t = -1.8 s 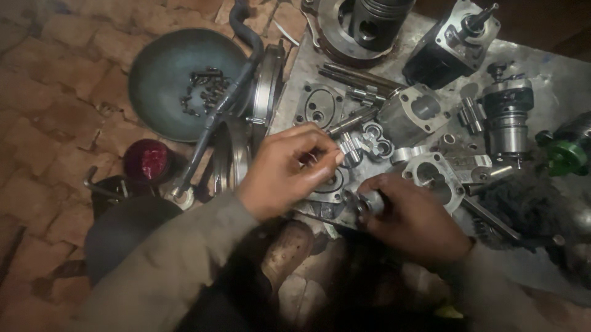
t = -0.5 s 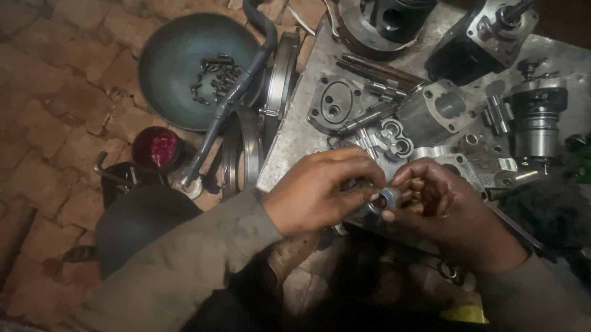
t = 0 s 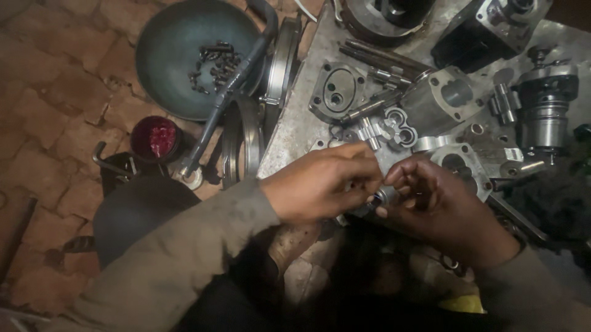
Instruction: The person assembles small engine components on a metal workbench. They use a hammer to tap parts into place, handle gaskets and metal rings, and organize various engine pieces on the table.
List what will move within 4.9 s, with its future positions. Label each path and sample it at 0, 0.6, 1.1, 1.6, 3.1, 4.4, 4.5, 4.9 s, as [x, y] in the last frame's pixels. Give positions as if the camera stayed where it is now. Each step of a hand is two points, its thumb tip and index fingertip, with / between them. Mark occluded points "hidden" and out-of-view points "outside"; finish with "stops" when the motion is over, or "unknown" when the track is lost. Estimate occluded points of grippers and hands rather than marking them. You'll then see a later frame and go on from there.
figure-eight metal bushing block: [380, 197] [394, 167] [371, 171] [360, 169] [347, 181] [390, 198] stops
figure-eight metal bushing block: [401, 127] [401, 127] [401, 127] [401, 127] [405, 127] [400, 148] [400, 148] [395, 150]
left hand: [364, 198]/[371, 190] [329, 152]/[324, 146] [317, 125]/[313, 115] [351, 156]/[365, 141] [342, 196]/[334, 165] [380, 159]/[381, 119] [380, 162]/[380, 117] [367, 170]/[373, 140]
right hand: [381, 213]/[385, 185] [410, 178]/[420, 158] [391, 185]/[396, 169] [379, 192]/[386, 167] [393, 139]/[420, 121] [394, 176]/[422, 135] [394, 173]/[419, 131] [391, 178]/[405, 137]

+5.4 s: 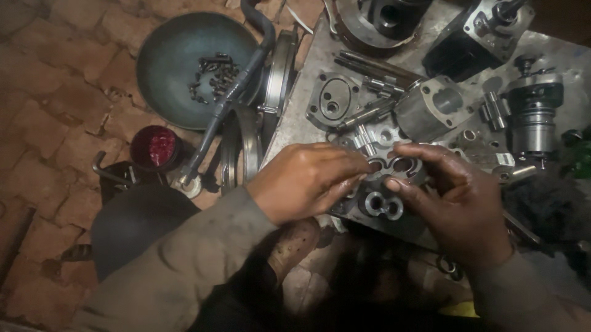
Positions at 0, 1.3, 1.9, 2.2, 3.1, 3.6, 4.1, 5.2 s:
figure-eight metal bushing block: [392, 167] [412, 170] [402, 170] [396, 174] [393, 178] [390, 181] [384, 185] [405, 168]
left hand: [356, 182]/[367, 168] [333, 168]/[336, 155] [374, 199]/[370, 157] [371, 201]/[375, 181] [362, 205]/[373, 182] [380, 200]/[385, 179] [366, 200]/[368, 190] [329, 194]/[324, 190]
right hand: [394, 186]/[398, 149] [407, 187]/[414, 162] [416, 191]/[431, 160] [410, 195]/[425, 159] [402, 196]/[420, 160] [392, 203]/[408, 164] [372, 200]/[394, 168] [400, 188]/[408, 162]

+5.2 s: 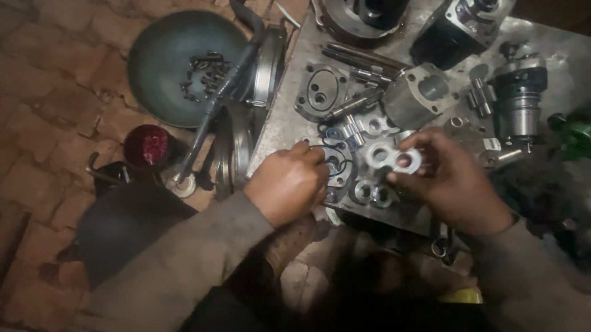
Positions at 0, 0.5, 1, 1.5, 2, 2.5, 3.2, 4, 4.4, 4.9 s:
figure-eight metal bushing block: [392, 158] [376, 178] stops
figure-eight metal bushing block: [377, 124] [377, 124] [376, 133] [375, 140] [376, 140] [385, 159] [381, 170] [371, 160] [376, 153] [375, 147]
grey metal pump housing: [419, 96] [419, 96] [419, 96] [425, 81] [428, 86] [417, 105] stops
black rubber seal: hidden hidden hidden hidden hidden [388, 165] [375, 172] [366, 161] [371, 159] [370, 152]
left hand: [319, 186]/[315, 182] [315, 143]/[309, 134] [317, 148]/[310, 134] [315, 148]/[310, 133] [317, 148]/[313, 136] [361, 191]/[364, 138] [366, 173]/[366, 155] [345, 166]/[351, 157] [350, 178]/[354, 161] [351, 167]/[349, 155]
right hand: [389, 178]/[397, 152] [382, 199]/[373, 175] [383, 125]/[382, 118] [402, 129]/[388, 113] [395, 138]/[378, 129] [385, 178]/[383, 143] [388, 195]/[377, 155] [396, 164]/[369, 147] [403, 143]/[399, 147] [398, 137]/[390, 142]

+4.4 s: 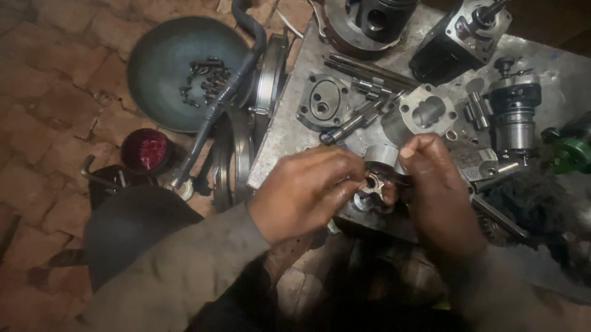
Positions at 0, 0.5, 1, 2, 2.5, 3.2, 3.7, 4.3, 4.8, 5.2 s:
figure-eight metal bushing block: [383, 164] [386, 158] [367, 157] [380, 172] [375, 160] [381, 158] [376, 175] [361, 176] stops
black rubber seal: [377, 170] [376, 163] [355, 166] [374, 172] hidden hidden hidden [360, 174] stops
left hand: [356, 189]/[361, 172] [359, 178]/[357, 166] [352, 162]/[348, 150] [364, 172]/[362, 155] [363, 185]/[365, 173] [365, 184]/[365, 182] [351, 166]/[354, 168] [352, 173]/[348, 161] [346, 174]/[344, 173] [350, 176]/[348, 179]
right hand: [407, 155]/[403, 159] [402, 149]/[394, 154] [370, 177]/[361, 140] [390, 161]/[357, 153] [391, 155]/[365, 141] [387, 160]/[385, 151] [387, 163]/[360, 169] [358, 190]/[352, 149] [362, 196]/[361, 146] [361, 198]/[362, 146]

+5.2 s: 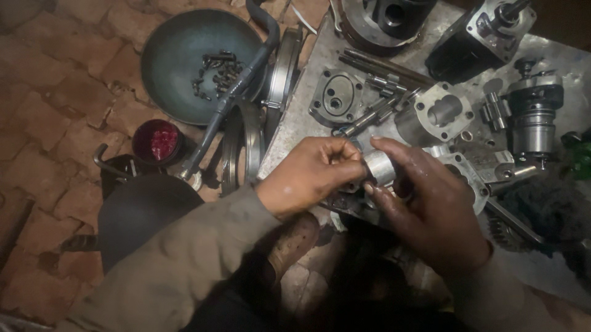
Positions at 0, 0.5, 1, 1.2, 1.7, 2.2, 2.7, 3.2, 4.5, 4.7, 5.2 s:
figure-eight metal bushing block: [380, 169] [378, 176] [385, 161] [394, 165] [392, 173] [396, 169] [416, 160] [400, 163] [407, 145] [426, 135] [409, 161]
black rubber seal: [371, 172] [370, 175] [369, 169] [371, 165] [377, 169] [374, 172] [341, 168] hidden hidden [349, 169] [349, 169]
left hand: [363, 170]/[360, 173] [358, 183]/[350, 176] [359, 188]/[352, 182] [348, 174]/[342, 177] [371, 177]/[360, 174] [372, 178]/[365, 170] [334, 157]/[323, 154] [377, 166]/[380, 138] [360, 166]/[357, 157] [349, 154]/[345, 150] [336, 154]/[333, 145]
right hand: [373, 192]/[377, 139] [384, 183]/[375, 147] [382, 178]/[391, 141] [388, 178]/[393, 141] [388, 176]/[384, 149] [387, 177]/[394, 145] [421, 154]/[413, 141] [419, 168]/[398, 148] [422, 153]/[420, 140] [433, 141]/[435, 127] [418, 163]/[417, 142]

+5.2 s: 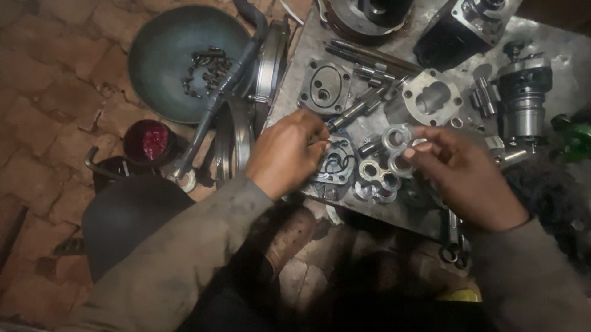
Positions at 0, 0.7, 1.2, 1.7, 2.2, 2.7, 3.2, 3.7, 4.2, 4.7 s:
figure-eight metal bushing block: [400, 150] [377, 166] [373, 159] [377, 160] [385, 154] [385, 154] [385, 154] [385, 154] [385, 154] hidden
figure-eight metal bushing block: hidden hidden hidden hidden [425, 139] [425, 139] [416, 139] [406, 144] [406, 141] [411, 138]
left hand: [325, 146]/[322, 137] [330, 141]/[327, 129] [338, 141]/[330, 126] [333, 136]/[327, 121] [331, 122]/[322, 109] [332, 128]/[321, 114] [299, 103]/[288, 93] [305, 114]/[293, 101] [324, 112]/[313, 98] [346, 167]/[350, 130]
right hand: [408, 152]/[406, 131] [392, 169]/[392, 151] [389, 163]/[394, 154] [395, 168]/[406, 146] [477, 126]/[510, 100] [444, 127]/[452, 125] [437, 135]/[446, 134] [421, 138]/[442, 134] [416, 137]/[433, 131] [415, 159]/[433, 125]

